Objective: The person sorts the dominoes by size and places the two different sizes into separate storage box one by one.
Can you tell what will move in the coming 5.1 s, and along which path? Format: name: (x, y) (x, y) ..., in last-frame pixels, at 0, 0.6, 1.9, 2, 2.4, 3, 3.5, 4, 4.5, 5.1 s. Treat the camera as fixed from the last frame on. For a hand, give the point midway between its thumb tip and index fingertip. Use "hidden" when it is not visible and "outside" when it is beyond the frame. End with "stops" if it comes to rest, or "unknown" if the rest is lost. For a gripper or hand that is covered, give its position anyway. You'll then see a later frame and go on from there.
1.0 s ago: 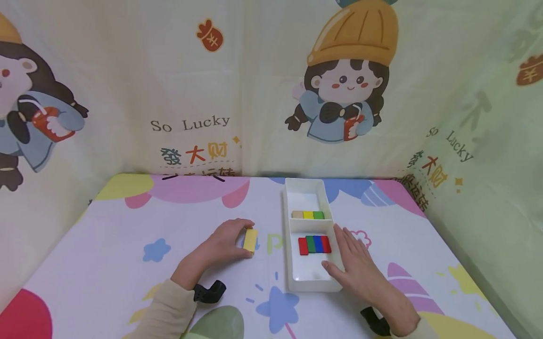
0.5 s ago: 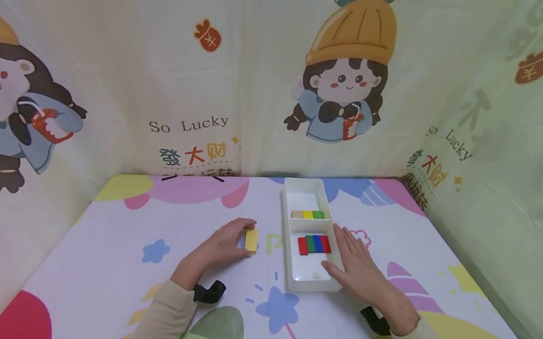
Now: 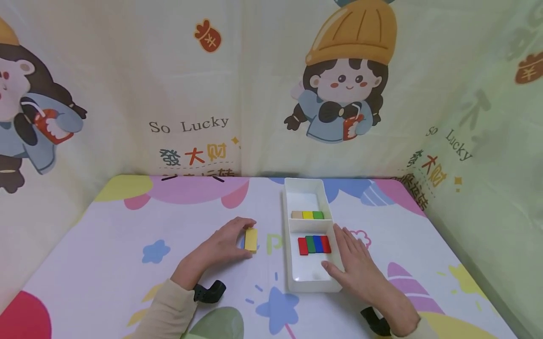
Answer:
pale yellow domino: (251, 240) (252, 237) (276, 203) (279, 203) (288, 202) (302, 201) (311, 201) (315, 201) (316, 199) (319, 203)
left hand: (252, 240) (254, 238) (279, 203) (281, 202) (290, 201) (305, 201) (314, 199) (318, 199) (319, 200) (322, 201)

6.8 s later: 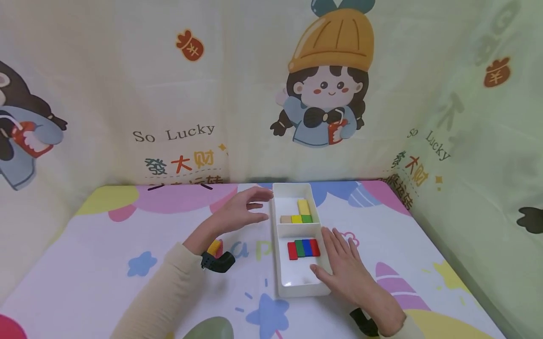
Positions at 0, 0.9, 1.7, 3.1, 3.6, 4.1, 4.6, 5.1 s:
orange-yellow domino: (213, 250) (213, 250) (213, 250) (212, 249) (222, 246) (222, 248) (222, 248) (224, 243)
left hand: (270, 207) (226, 231) (201, 243) (214, 251) (223, 248) (223, 249) (224, 250) (227, 244)

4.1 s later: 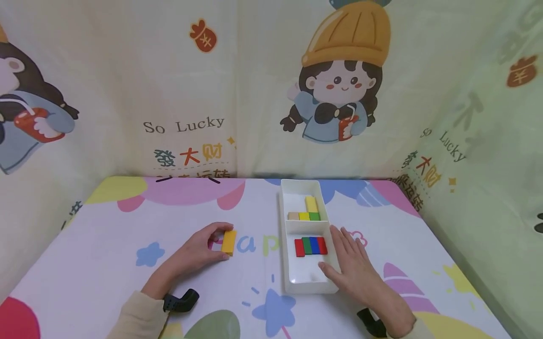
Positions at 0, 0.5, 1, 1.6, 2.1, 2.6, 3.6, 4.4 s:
orange-yellow domino: (229, 242) (230, 242) (232, 237) (245, 219) (259, 208) (275, 203) (301, 196) (306, 199)
left hand: (230, 243) (231, 244) (235, 238) (246, 221) (261, 210) (277, 204) (304, 196) (309, 199)

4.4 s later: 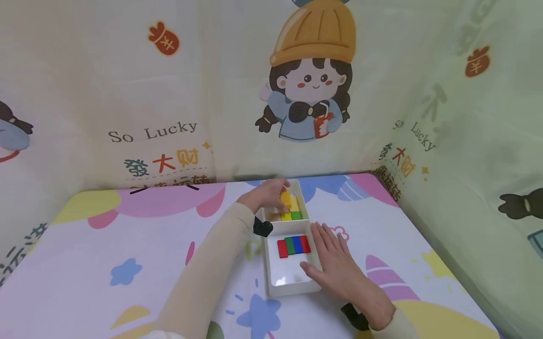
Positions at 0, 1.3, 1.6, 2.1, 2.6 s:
left hand: (289, 199) (286, 198) (285, 196) (281, 193) (271, 190)

